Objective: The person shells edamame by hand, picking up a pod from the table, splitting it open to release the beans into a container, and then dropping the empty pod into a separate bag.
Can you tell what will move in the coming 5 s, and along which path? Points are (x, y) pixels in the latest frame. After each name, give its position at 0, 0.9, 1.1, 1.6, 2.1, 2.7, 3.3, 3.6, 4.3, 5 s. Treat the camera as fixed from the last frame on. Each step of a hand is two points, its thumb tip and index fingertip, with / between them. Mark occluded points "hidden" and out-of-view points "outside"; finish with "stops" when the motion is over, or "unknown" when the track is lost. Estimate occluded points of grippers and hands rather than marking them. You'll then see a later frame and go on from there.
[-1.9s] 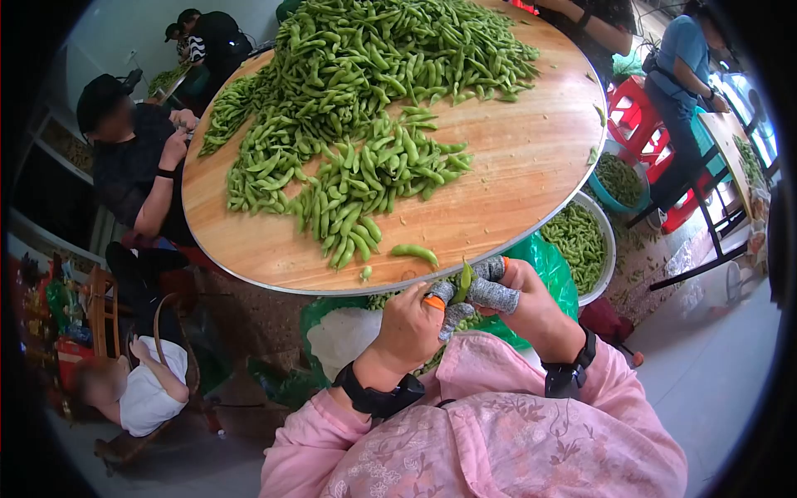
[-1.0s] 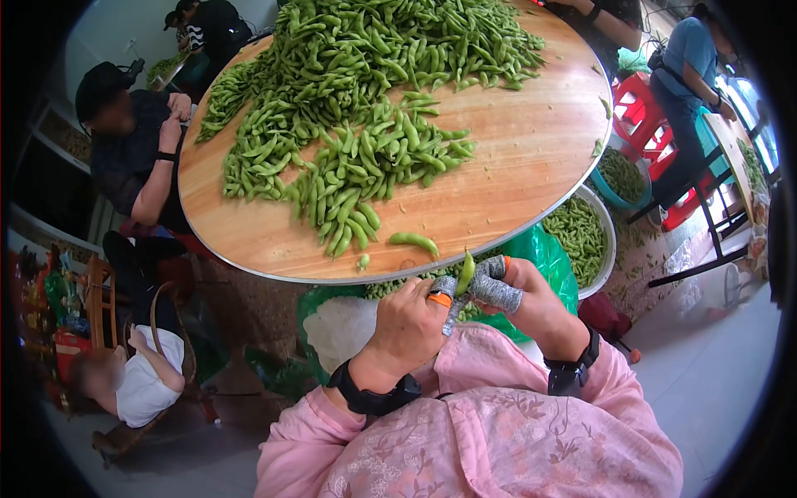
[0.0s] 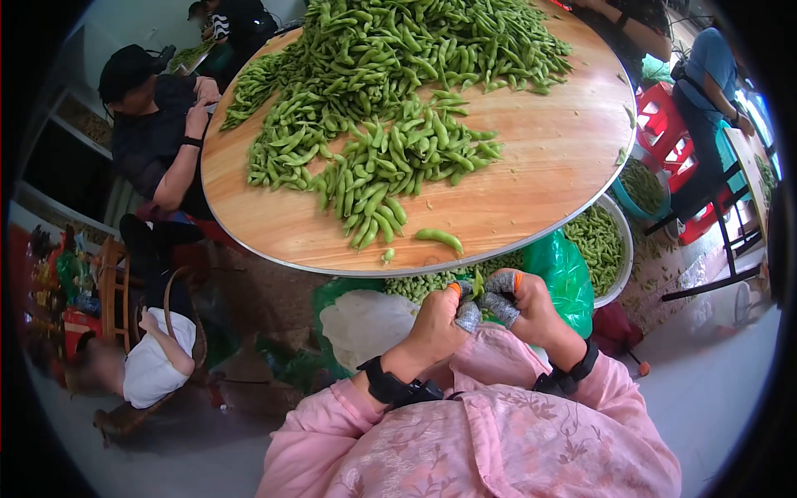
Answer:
green edamame pod: (441, 237) (449, 230) (456, 222) (496, 264) (494, 268) (484, 277) (483, 273) (480, 278) hidden hidden
left hand: (472, 305)/(474, 299) (432, 241)/(427, 224) (448, 241)/(445, 237) (483, 279)/(483, 292) (491, 286)/(485, 271) (472, 283)/(481, 277) (469, 287)/(472, 282) (462, 295)/(464, 280) (469, 306)/(471, 281) (448, 243)/(444, 229)
right hand: (489, 308)/(488, 303) (598, 244)/(594, 236) (563, 259)/(552, 253) (511, 276)/(493, 274) (505, 268)/(498, 273) (502, 283)/(492, 283) (489, 289)/(483, 278) (492, 280)/(489, 281) (509, 291)/(506, 287) (534, 263)/(523, 246)

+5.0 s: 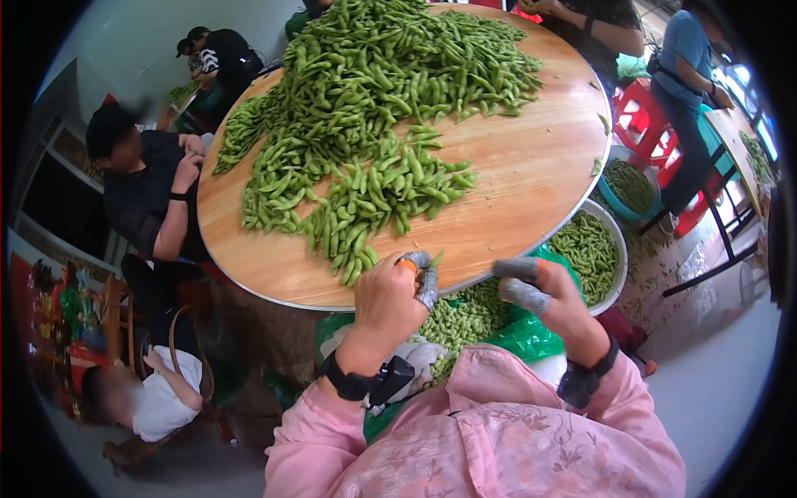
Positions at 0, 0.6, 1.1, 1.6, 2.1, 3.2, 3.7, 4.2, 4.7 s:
green edamame pod: (435, 261) (470, 286) (472, 297) (466, 300) (463, 307) hidden hidden hidden hidden
left hand: (426, 275)/(422, 262) (451, 322)/(452, 293) (447, 316)/(443, 297) (462, 309)/(468, 306) (458, 313)/(464, 312) (424, 335)/(428, 329) (464, 326)/(459, 320) (465, 327)/(460, 324) (394, 294)/(395, 279)
right hand: (507, 286)/(498, 270) (493, 281)/(481, 288) (486, 295)/(479, 301) (479, 302)/(474, 305) (473, 318)/(472, 318) (492, 272)/(487, 263) (600, 254)/(615, 239) (504, 324)/(502, 318) (600, 252)/(597, 254)

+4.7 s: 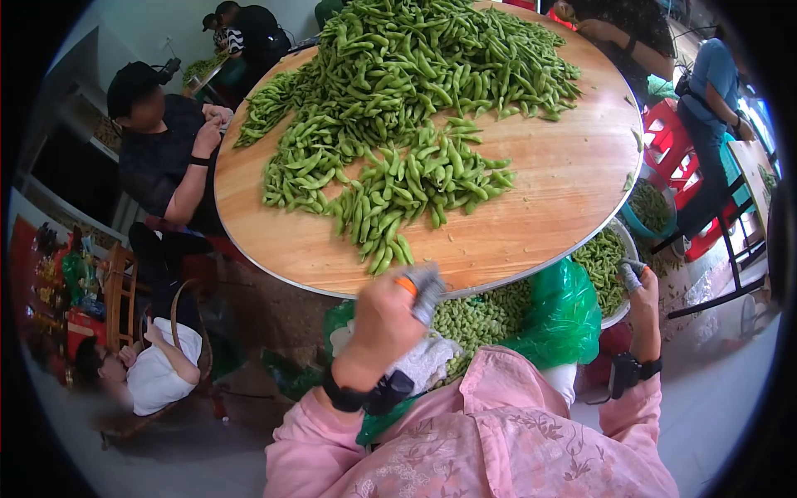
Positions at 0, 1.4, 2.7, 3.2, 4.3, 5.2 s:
green edamame pod: hidden (415, 246) (501, 285) (497, 295) hidden hidden
green edamame pod: hidden hidden hidden hidden (429, 255) (502, 294)
left hand: (429, 289)/(432, 272) (410, 252)/(402, 238) (489, 306)/(483, 288) (485, 307)/(489, 308) (429, 269)/(414, 266) (472, 322)/(474, 298)
right hand: (624, 266)/(620, 268) (515, 306)/(507, 298) (504, 296)/(500, 306) (503, 314)/(501, 308) (550, 290)/(544, 279) (522, 294)/(511, 299)

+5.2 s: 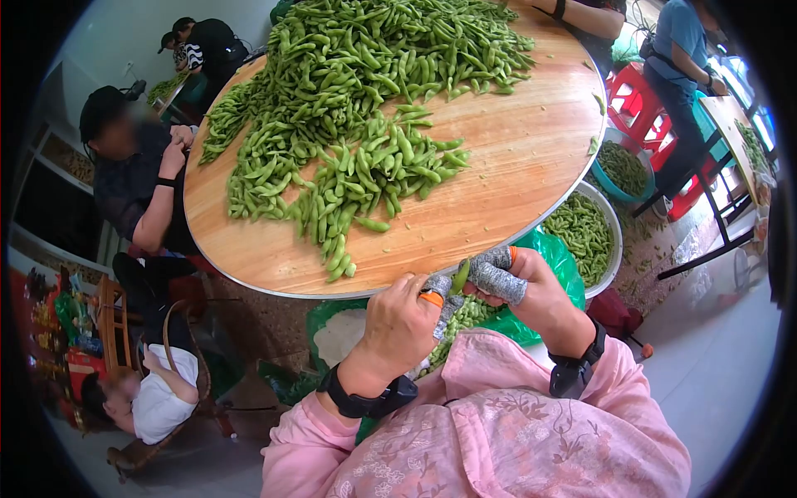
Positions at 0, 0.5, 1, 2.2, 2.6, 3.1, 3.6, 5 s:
green edamame pod: hidden hidden hidden hidden (396, 232) (445, 265) (469, 283) (457, 292)
left hand: (436, 308)/(435, 284) (447, 310)/(446, 295) (460, 299)/(466, 290) (395, 225)/(373, 220) (389, 248)/(387, 234) (434, 285)/(434, 256) (454, 304)/(457, 273) (452, 303)/(455, 302)
right hand: (478, 274)/(469, 281) (476, 281)/(469, 288) (471, 285)/(467, 283) (593, 229)/(594, 221) (539, 230)/(537, 223) (551, 244)/(549, 239) (494, 276)/(480, 286) (464, 302)/(464, 303)

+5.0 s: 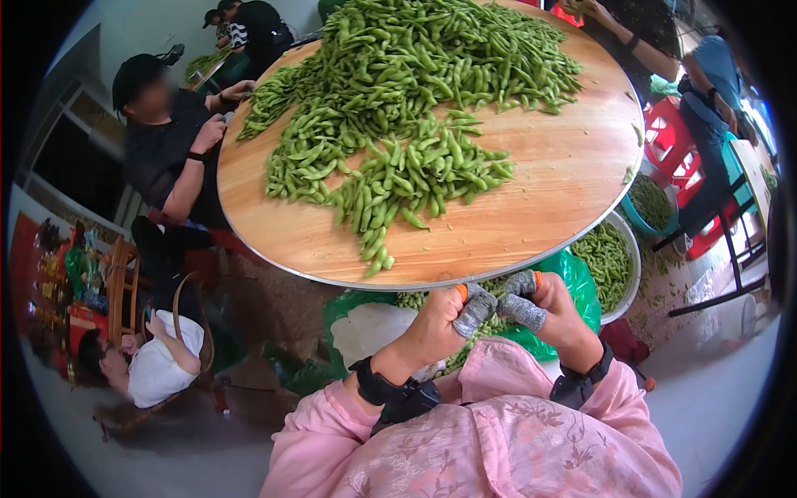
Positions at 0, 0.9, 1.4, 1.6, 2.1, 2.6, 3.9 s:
green edamame pod: hidden hidden hidden (479, 285) (502, 295) stops
left hand: (488, 307)/(490, 306) (391, 261)/(376, 250) (440, 254)/(436, 238) (472, 287)/(468, 266) (489, 309)/(492, 288) (491, 314)/(494, 296) (494, 312)/(497, 302)
right hand: (501, 306)/(500, 307) (602, 264)/(602, 250) (497, 299)/(485, 275) (493, 291)/(477, 281) (530, 284)/(509, 281) (528, 287)/(515, 292) (522, 298)/(507, 298)

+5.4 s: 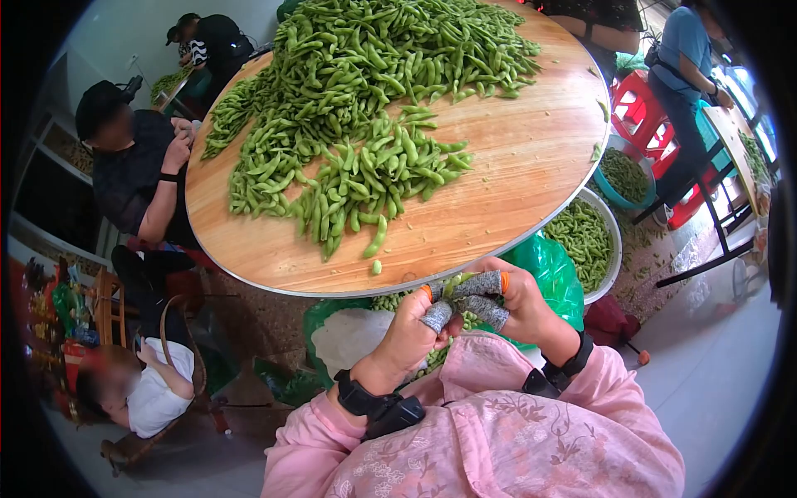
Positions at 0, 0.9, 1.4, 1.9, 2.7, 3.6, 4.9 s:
green edamame pod: (377, 238) (377, 238) (377, 238) (406, 238) (464, 274) (463, 279) (458, 269)
left hand: (450, 301)/(465, 293) (450, 323)/(450, 304) (409, 290)/(395, 276) (392, 261)/(386, 253) (455, 302)/(453, 286) stops
right hand: (465, 309)/(458, 295) (501, 289)/(497, 279) (596, 245)/(597, 242) (497, 273)/(487, 263) (472, 279)/(469, 287) (469, 290)/(464, 290) (484, 274)/(474, 272)

